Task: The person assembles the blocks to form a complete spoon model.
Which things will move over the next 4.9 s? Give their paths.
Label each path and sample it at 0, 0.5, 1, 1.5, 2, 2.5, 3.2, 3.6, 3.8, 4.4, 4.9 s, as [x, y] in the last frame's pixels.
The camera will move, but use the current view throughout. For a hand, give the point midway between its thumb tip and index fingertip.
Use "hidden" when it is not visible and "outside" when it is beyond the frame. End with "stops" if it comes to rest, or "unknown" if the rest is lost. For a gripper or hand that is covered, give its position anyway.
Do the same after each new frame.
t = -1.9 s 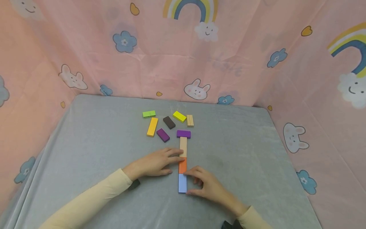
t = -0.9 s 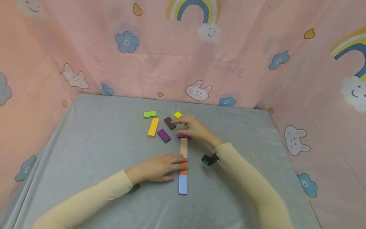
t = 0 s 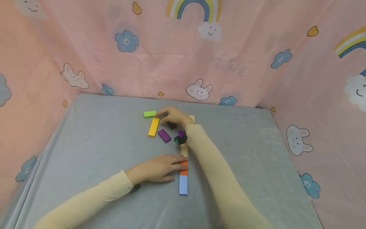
long orange-yellow block: [154, 127] [154, 127] [151, 127] [149, 125] [152, 125] [165, 123] [190, 127] [187, 128] stops
right hand: [163, 119] [162, 120] [162, 121] [163, 121] [166, 120] [179, 122] [203, 128] [200, 128] stops

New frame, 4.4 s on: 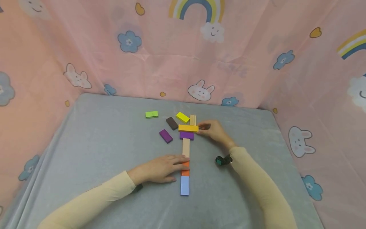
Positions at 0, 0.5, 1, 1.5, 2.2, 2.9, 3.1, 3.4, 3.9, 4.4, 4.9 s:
right hand: [202, 129] [200, 129] [200, 130] [200, 131] [200, 131] [200, 121] [199, 121] [200, 120] [199, 120] [200, 119] [203, 120]

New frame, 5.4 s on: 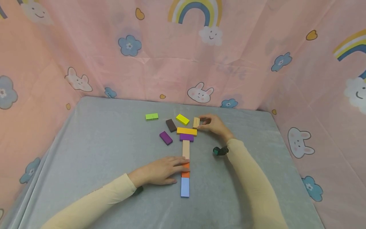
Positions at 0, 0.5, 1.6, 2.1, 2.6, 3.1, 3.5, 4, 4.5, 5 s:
right hand: [203, 123] [203, 123] [202, 124] [202, 124] [201, 121] [194, 120] stops

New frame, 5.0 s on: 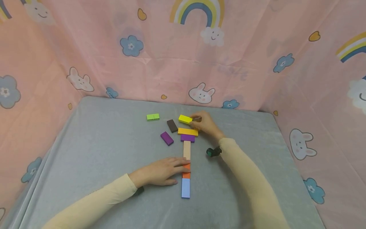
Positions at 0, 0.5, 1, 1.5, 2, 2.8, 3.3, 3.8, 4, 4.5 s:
right hand: [195, 120] [198, 124] [198, 124] [197, 125] [197, 125] [197, 125] [197, 125] [197, 125] [194, 124] [181, 125]

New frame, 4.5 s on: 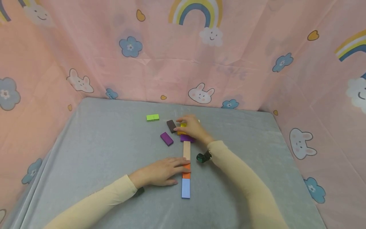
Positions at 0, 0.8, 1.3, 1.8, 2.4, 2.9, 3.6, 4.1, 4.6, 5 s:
dark brown block: [172, 126] [168, 126] [168, 127] [166, 126] [178, 120] [186, 119] stops
right hand: [181, 125] [175, 127] [177, 129] [176, 127] [187, 120] [196, 118] stops

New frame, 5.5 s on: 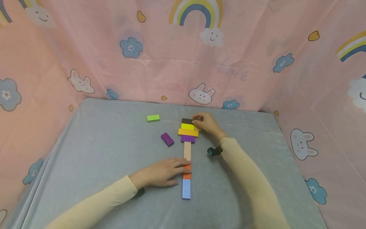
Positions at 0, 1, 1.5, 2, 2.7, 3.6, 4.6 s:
purple block: [168, 139] [168, 139] [167, 140] [169, 133] [178, 122] stops
right hand: [197, 120] [174, 138] [174, 139] [175, 133] [184, 122] stops

